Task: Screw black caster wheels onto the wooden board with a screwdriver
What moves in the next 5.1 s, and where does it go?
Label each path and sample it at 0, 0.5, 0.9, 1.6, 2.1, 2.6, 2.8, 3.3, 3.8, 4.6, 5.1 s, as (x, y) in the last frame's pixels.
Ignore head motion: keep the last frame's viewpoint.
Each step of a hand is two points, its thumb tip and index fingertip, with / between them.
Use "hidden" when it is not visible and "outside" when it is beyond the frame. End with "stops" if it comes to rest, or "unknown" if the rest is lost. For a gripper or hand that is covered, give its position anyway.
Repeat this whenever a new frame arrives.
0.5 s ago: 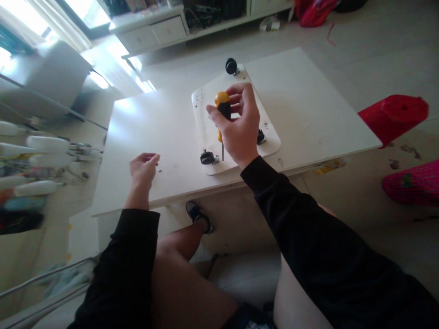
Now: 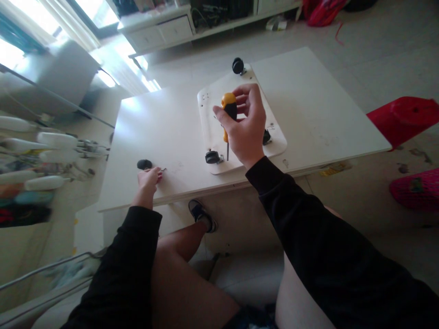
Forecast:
yellow and black screwdriver: (228, 115) (230, 114) (224, 119) (221, 121) (220, 121) (219, 122) (220, 121) (219, 121) (216, 122) (210, 121) (221, 125)
left hand: (161, 170)/(158, 170) (204, 157)/(199, 148) (217, 160)/(210, 148) (214, 162)/(215, 148) (215, 162)/(213, 150) (214, 162)/(212, 154) (214, 162)/(212, 153) (215, 160)/(213, 153) (218, 151)/(220, 150) stops
right hand: (211, 104)/(226, 90) (214, 102)/(228, 92) (208, 110)/(221, 101) (206, 115)/(217, 105) (206, 114)/(216, 104) (204, 115)/(216, 108) (206, 115)/(218, 111) (206, 116)/(215, 110) (208, 121)/(210, 110) (209, 123)/(204, 109) (207, 123)/(216, 108)

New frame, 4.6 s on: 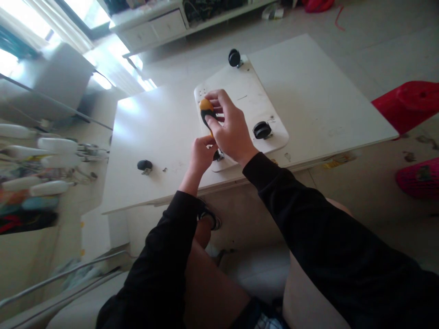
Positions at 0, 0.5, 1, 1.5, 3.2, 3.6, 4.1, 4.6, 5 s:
yellow and black screwdriver: (209, 117) (220, 120) (217, 117) (213, 119) (208, 120) stops
right hand: (207, 119)/(202, 103) (205, 119)/(213, 102) (203, 118)/(219, 108) (200, 124)/(212, 112) (201, 127)/(201, 108) (208, 123)/(199, 105) (205, 123)/(204, 107) stops

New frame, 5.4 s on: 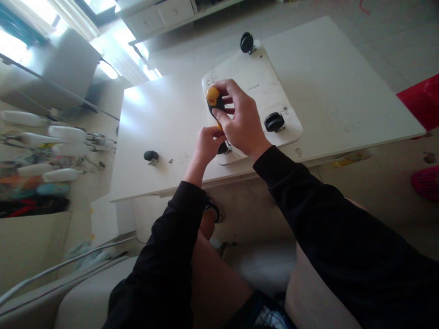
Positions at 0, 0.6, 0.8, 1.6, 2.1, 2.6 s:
yellow and black screwdriver: (216, 107) (216, 106) (215, 108) (216, 110) (221, 112) (225, 112)
left hand: (225, 138)/(223, 139) (225, 139)/(223, 140) (226, 139)/(225, 139) (230, 150)/(228, 136) stops
right hand: (207, 112)/(208, 94) (209, 111)/(207, 94) (212, 112)/(207, 95) (219, 118)/(202, 100) (211, 117)/(213, 102) (211, 119)/(210, 102)

